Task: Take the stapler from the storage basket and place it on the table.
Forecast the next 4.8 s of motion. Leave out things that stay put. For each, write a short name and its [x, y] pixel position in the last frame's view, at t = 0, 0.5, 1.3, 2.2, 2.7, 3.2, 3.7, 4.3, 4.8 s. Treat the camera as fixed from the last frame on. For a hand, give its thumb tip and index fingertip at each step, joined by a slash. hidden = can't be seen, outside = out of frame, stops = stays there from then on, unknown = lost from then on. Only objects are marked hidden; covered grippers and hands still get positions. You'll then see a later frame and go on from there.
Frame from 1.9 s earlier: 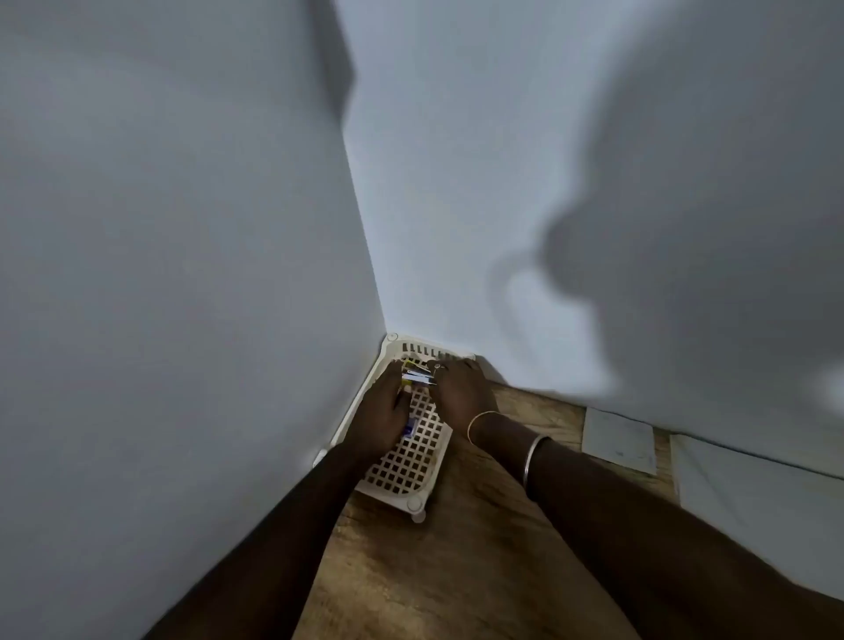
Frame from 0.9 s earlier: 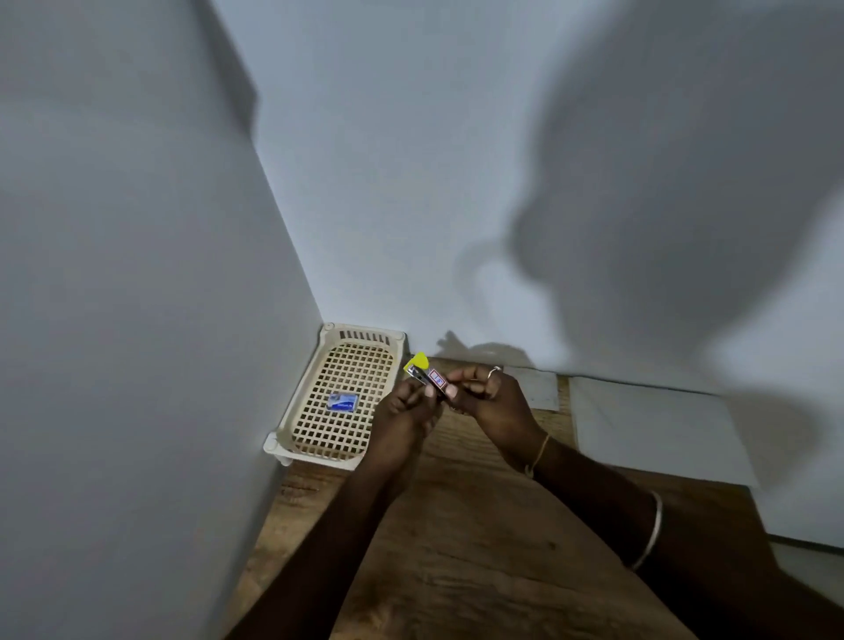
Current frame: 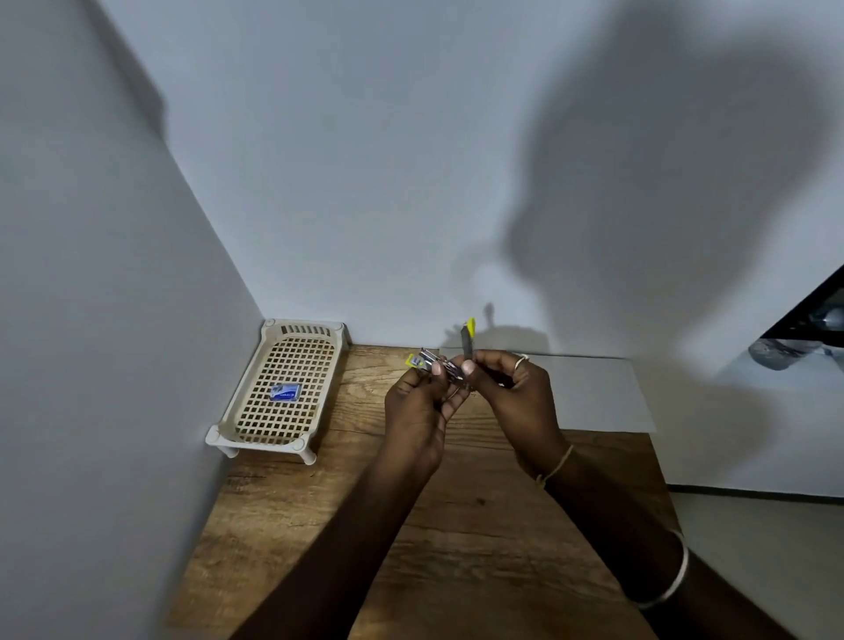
metal stapler with yellow tips: [451, 363] [459, 359] [409, 353] [435, 371] [437, 372] [427, 368] [436, 370] [460, 389] [474, 454]
left hand: [447, 371]/[453, 366] [429, 350]/[430, 345] [424, 350]/[419, 333] [431, 368]/[439, 353] [436, 372]/[444, 359] [429, 363]/[435, 357] [421, 368]/[426, 349] [411, 373]/[421, 372] [422, 447]/[423, 444]
right hand: [466, 365]/[462, 358] [483, 367]/[483, 356] [413, 341]/[395, 332] [414, 384]/[431, 361] [422, 387]/[432, 369] [419, 380]/[448, 361] [432, 380]/[446, 349] [482, 395]/[487, 360] [491, 465]/[495, 444]

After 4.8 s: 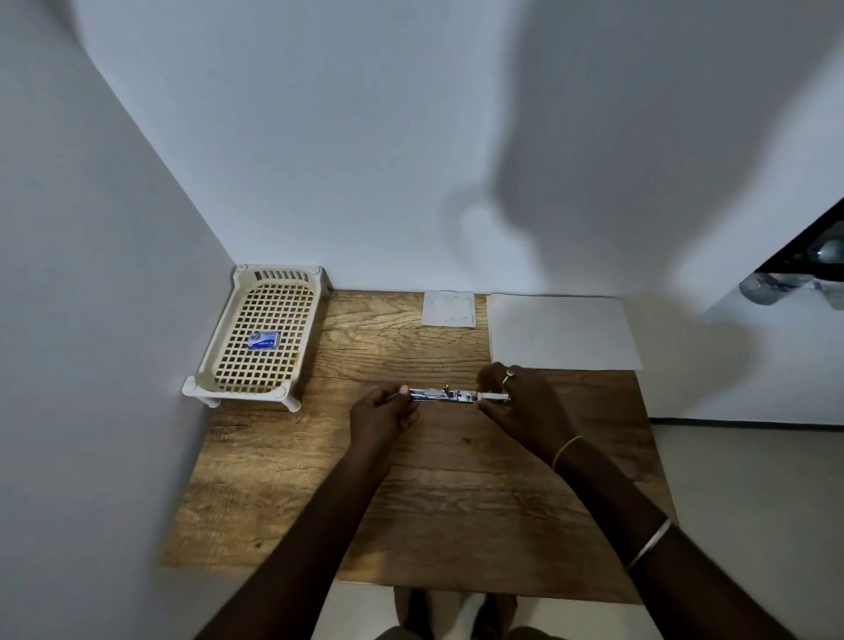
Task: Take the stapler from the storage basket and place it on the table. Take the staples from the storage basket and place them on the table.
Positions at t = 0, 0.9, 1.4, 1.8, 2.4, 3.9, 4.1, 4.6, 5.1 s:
metal stapler with yellow tips: [456, 396] [464, 425] [466, 427] [456, 428] stops
small blue staple box: [262, 340] [262, 340] [262, 340] [262, 340] [259, 338] [397, 364] [408, 363] [412, 356] [409, 356]
left hand: [406, 391]/[407, 388] [423, 434]/[422, 416] [426, 441]/[423, 420] [388, 398]/[378, 377] [246, 348]/[245, 332] [393, 375]/[379, 359] [404, 373]/[389, 360] [405, 369]/[389, 355] [403, 366]/[382, 339]
right hand: [476, 406]/[479, 385] [487, 436]/[490, 423] [484, 443]/[488, 417] [455, 381]/[458, 370] [294, 346]/[295, 326] [412, 381]/[420, 345] [420, 379]/[432, 342] [442, 372]/[452, 333] [443, 363]/[442, 359]

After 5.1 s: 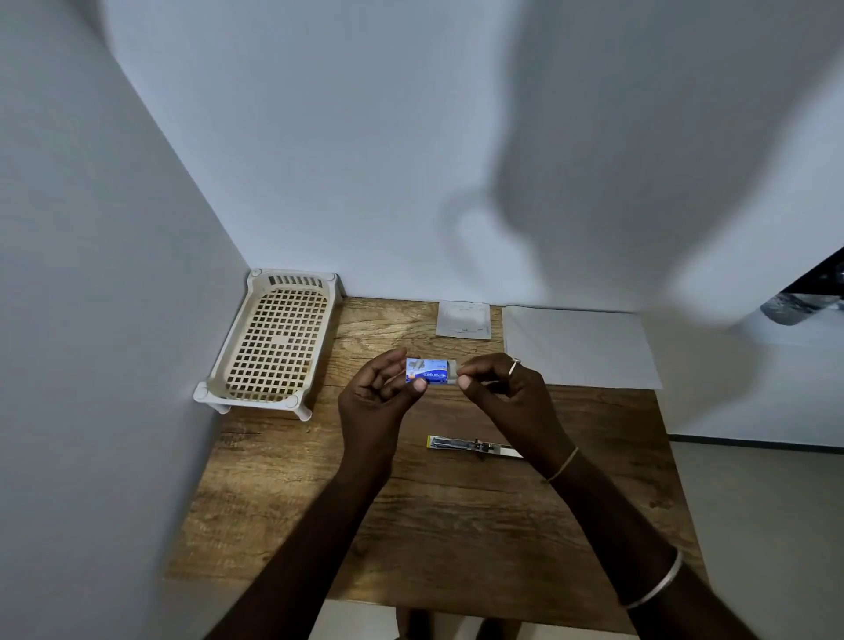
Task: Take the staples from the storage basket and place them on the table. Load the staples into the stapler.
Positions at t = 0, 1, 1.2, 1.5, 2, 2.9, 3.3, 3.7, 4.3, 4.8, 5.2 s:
small blue staple box: [429, 371] [427, 382] [428, 386] [430, 392] [426, 401] [401, 469] [390, 504] [397, 519] stops
strip of staples: hidden hidden hidden [454, 395] [443, 416] [424, 452] [410, 474] [422, 466] [453, 439] [456, 427] [447, 419]
left hand: [422, 382]/[401, 352] [419, 392]/[401, 359] [420, 396]/[403, 364] [423, 405]/[406, 373] [421, 411]/[403, 379] [410, 485]/[389, 469] [409, 520]/[380, 517] [420, 524]/[376, 515] [443, 449]/[450, 422] [446, 434]/[449, 418] [448, 419]/[451, 407]
right hand: [464, 380]/[462, 376] [454, 396]/[453, 385] [456, 393]/[453, 387] [459, 401]/[458, 410] [456, 411]/[463, 420] [426, 453]/[431, 458] [411, 482]/[418, 484] [425, 471]/[428, 472] [455, 436]/[444, 444] [469, 425]/[466, 422] [453, 421]/[451, 408]

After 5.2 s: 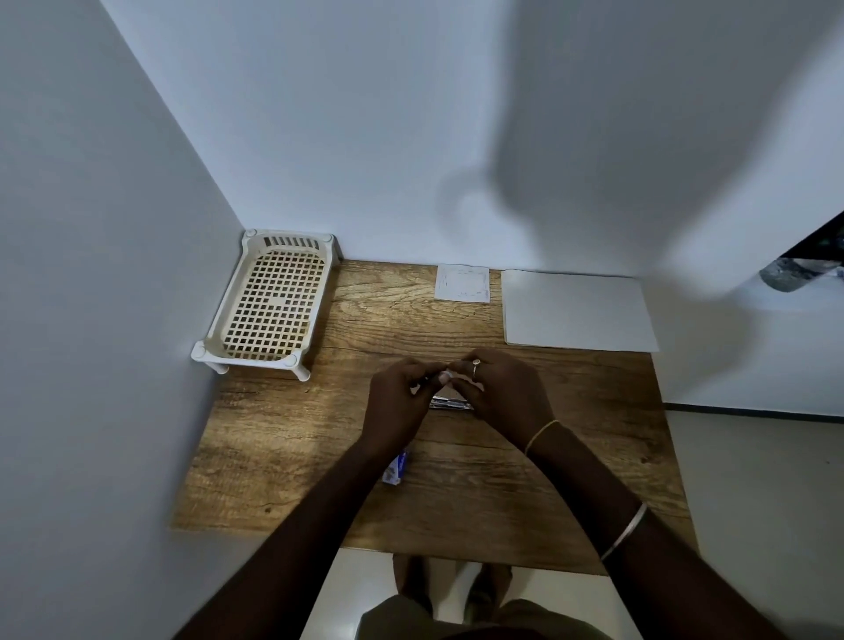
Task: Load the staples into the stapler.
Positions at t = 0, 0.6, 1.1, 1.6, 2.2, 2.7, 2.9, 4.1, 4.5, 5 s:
metal stapler with yellow tips: [459, 405] [443, 394] [442, 395] [446, 394] [459, 396] [455, 395] [447, 396] [450, 399] [470, 401] [455, 394]
strip of staples: [446, 376] [444, 397] [444, 400] [446, 401] hidden hidden hidden hidden hidden hidden
left hand: [446, 376]/[449, 364] [430, 409]/[436, 384] [436, 412]/[439, 386] [440, 410]/[443, 386] [448, 413]/[451, 398] [436, 411]/[435, 384] stops
right hand: [451, 378]/[450, 365] [454, 401]/[454, 393] [450, 403]/[451, 393] [452, 404]/[453, 394] [469, 405]/[468, 396] [466, 404]/[463, 402] [457, 407]/[453, 402] [450, 416]/[452, 399] [507, 419]/[503, 407] [461, 400]/[458, 371]

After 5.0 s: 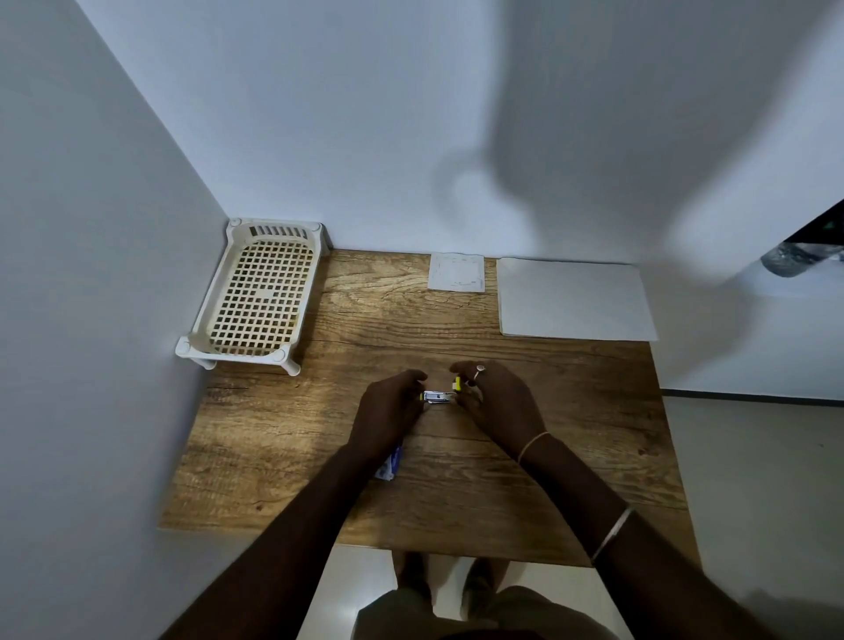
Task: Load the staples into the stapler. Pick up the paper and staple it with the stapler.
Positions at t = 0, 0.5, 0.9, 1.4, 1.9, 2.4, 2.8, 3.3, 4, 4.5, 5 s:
metal stapler with yellow tips: [446, 395] [441, 395] [453, 352] [467, 316] [470, 317] [476, 320] [478, 332] [485, 371] [499, 397] stops
left hand: [423, 403]/[425, 376] [422, 401]/[429, 366] [433, 358]/[425, 327] [450, 319]/[441, 297] [456, 321]/[441, 281] [459, 327]/[449, 288] [455, 336]/[455, 321] [469, 390]/[468, 375] [473, 411]/[475, 403] [449, 379]/[442, 326] [437, 363]/[443, 275]
right hand: [455, 395]/[451, 365] [456, 399]/[446, 386] [457, 372]/[457, 352] [446, 340]/[451, 311] [461, 332]/[460, 322] [466, 335]/[475, 314] [483, 332]/[469, 326] [487, 389]/[485, 369] [496, 416]/[494, 390] [481, 353]/[487, 311] [466, 341]/[461, 271]

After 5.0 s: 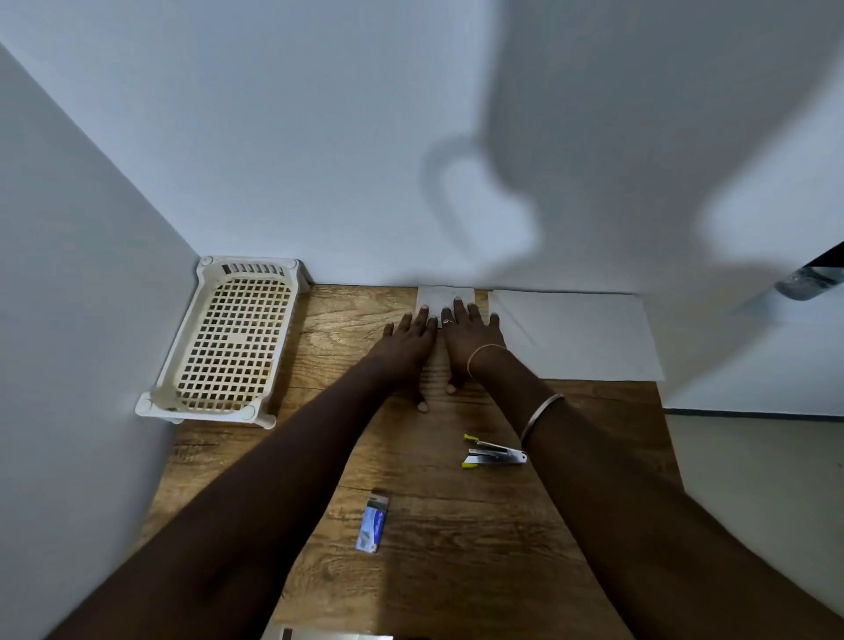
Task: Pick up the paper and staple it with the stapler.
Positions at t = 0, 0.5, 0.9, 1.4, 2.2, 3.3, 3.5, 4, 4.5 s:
metal stapler with yellow tips: [493, 454] [493, 454] [493, 454] [493, 454] [493, 454] [493, 454] [493, 454] [486, 456] [443, 436]
small white paper square: [446, 305] [445, 323] [445, 378] [444, 401] [446, 402] [442, 352] [438, 350] [436, 343] [434, 334]
left hand: [425, 411]/[431, 313] [424, 411]/[432, 330] [426, 458]/[433, 384] [420, 448]/[426, 394] [419, 415]/[417, 404] [406, 366]/[407, 358] [405, 364]/[405, 357] [401, 361]/[401, 355] [401, 355]/[400, 348]
right hand: [456, 385]/[449, 306] [442, 382]/[445, 327] [444, 412]/[445, 380] [465, 399]/[468, 377] [475, 409]/[479, 406] [504, 349]/[499, 346] [503, 407]/[508, 388] [482, 464]/[483, 436] [440, 410]/[427, 414]

